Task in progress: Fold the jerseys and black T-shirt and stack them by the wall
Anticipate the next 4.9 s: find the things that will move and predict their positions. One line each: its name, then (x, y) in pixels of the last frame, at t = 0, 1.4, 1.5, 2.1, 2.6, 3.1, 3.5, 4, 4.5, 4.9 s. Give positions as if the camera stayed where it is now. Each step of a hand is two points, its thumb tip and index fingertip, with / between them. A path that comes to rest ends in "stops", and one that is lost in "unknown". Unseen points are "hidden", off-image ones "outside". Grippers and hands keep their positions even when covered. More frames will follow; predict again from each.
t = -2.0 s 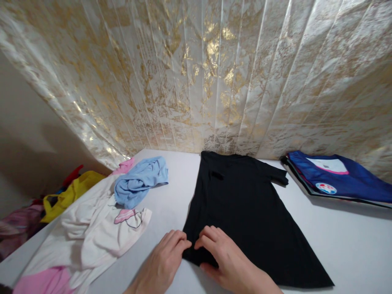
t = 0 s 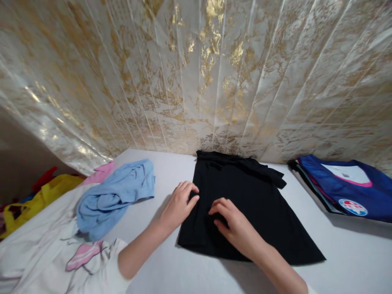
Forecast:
black T-shirt: (242, 206) (244, 212) (244, 213) (247, 213) (247, 214) (243, 209) (242, 208) (243, 209) (244, 212) (245, 212)
left hand: (197, 197)/(199, 194) (174, 243)/(188, 241) (174, 243)/(187, 240) (178, 243)/(186, 246) (173, 255)/(189, 247) (196, 223)/(203, 206) (204, 234)/(199, 205) (194, 231)/(199, 209) (189, 256)/(198, 227) (186, 246)/(193, 244)
right hand: (222, 218)/(211, 213) (203, 249)/(197, 251) (201, 247)/(197, 250) (203, 249)/(195, 246) (200, 258)/(194, 255) (210, 181)/(209, 176) (209, 177)/(206, 170) (209, 179)/(205, 176) (230, 238)/(214, 224) (211, 226)/(198, 215)

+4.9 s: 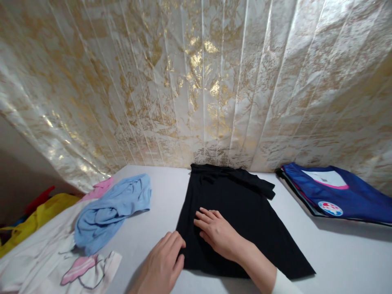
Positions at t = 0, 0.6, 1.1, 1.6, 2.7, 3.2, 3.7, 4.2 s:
left hand: (179, 254)/(185, 252) (162, 259)/(172, 245) (158, 261)/(170, 255) (161, 256)/(172, 244) (161, 257)/(174, 239) (163, 250)/(174, 240) (160, 256)/(173, 247) (159, 262)/(172, 258)
right hand: (202, 233)/(191, 224) (187, 215)/(187, 208) (189, 223)/(191, 205) (188, 228)/(192, 208) (185, 240)/(190, 215) (195, 227)/(192, 208) (190, 240)/(183, 244) (186, 250)/(182, 257)

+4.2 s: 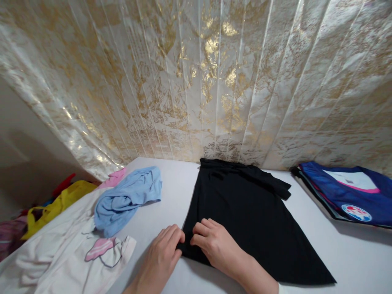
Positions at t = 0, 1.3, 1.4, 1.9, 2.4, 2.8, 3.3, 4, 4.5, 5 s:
left hand: (171, 249)/(183, 246) (185, 247)/(192, 249) (185, 248)/(191, 250) (184, 234)/(200, 231) (181, 234)/(195, 225) (175, 249)/(180, 251) (176, 251)/(183, 254) (195, 233)/(201, 212) (189, 234)/(197, 214) (172, 255)/(184, 236)
right hand: (197, 240)/(193, 246) (203, 201)/(202, 191) (205, 201)/(203, 192) (204, 202)/(201, 197) (199, 263)/(189, 250) (198, 255)/(189, 250) (196, 255)/(188, 254) (211, 181)/(211, 181) (206, 194)/(203, 182) (201, 249)/(188, 238)

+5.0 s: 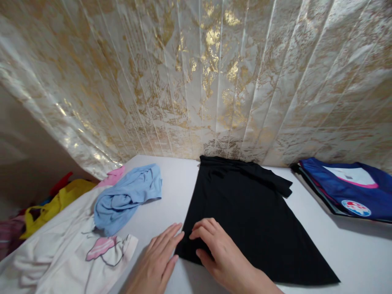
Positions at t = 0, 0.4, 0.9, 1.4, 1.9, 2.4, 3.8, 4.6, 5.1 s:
black T-shirt: (246, 216) (246, 216) (244, 214) (244, 214) (243, 208) (244, 207) (244, 210) (244, 210) (242, 223)
left hand: (174, 252)/(185, 234) (174, 253)/(181, 258) (200, 220)/(210, 205) (212, 225)/(209, 202) (211, 221)/(211, 200) (216, 213)/(207, 193) (218, 212)/(208, 194) (205, 235)/(208, 211) (207, 255)/(213, 228)
right hand: (203, 247)/(190, 236) (202, 258)/(191, 260) (219, 219)/(206, 208) (198, 180)/(200, 170) (212, 167)/(209, 165) (212, 168)/(212, 170) (196, 180)/(193, 172) (248, 203)/(246, 190) (319, 258)/(317, 254)

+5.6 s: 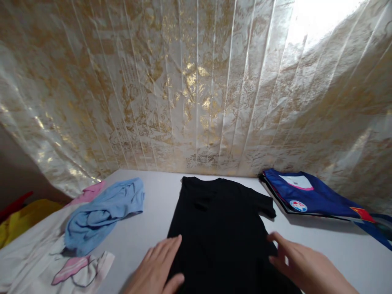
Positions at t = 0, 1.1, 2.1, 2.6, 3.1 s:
black T-shirt: (220, 239) (220, 223) (215, 231) (221, 228) (223, 226)
left hand: (176, 269)/(184, 238) (191, 178)/(189, 177) unknown
right hand: (275, 259)/(268, 243) (208, 190)/(208, 182) (186, 173)/(186, 172) (205, 176)/(201, 173) (214, 188)/(212, 182)

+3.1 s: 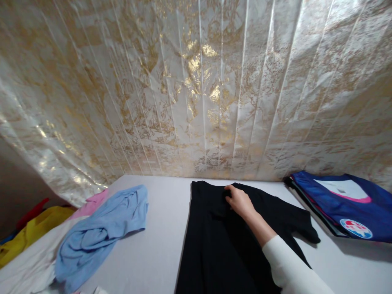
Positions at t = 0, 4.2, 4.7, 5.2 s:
black T-shirt: (242, 243) (228, 226) stops
right hand: (228, 197)/(225, 189) (191, 198)/(199, 186) (190, 194)/(198, 183) (229, 196)/(229, 186)

